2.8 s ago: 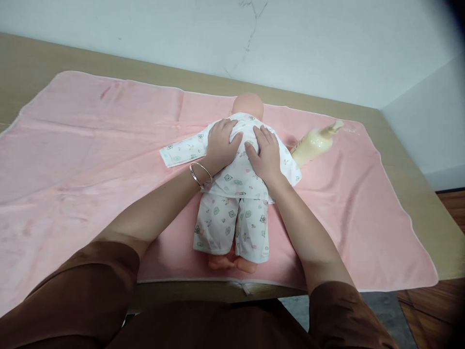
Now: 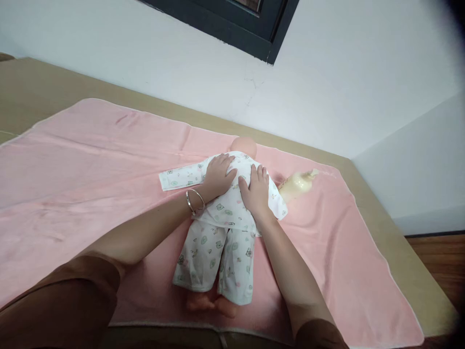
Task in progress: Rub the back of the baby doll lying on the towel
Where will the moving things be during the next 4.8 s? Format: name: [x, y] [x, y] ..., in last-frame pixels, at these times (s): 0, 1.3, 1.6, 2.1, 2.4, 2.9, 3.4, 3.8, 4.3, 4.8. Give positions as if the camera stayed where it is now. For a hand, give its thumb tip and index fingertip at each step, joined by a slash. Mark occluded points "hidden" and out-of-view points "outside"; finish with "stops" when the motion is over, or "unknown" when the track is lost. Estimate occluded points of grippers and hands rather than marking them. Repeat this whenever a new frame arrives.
right hand: [241, 177]/[252, 165] [241, 178]/[239, 167] stops

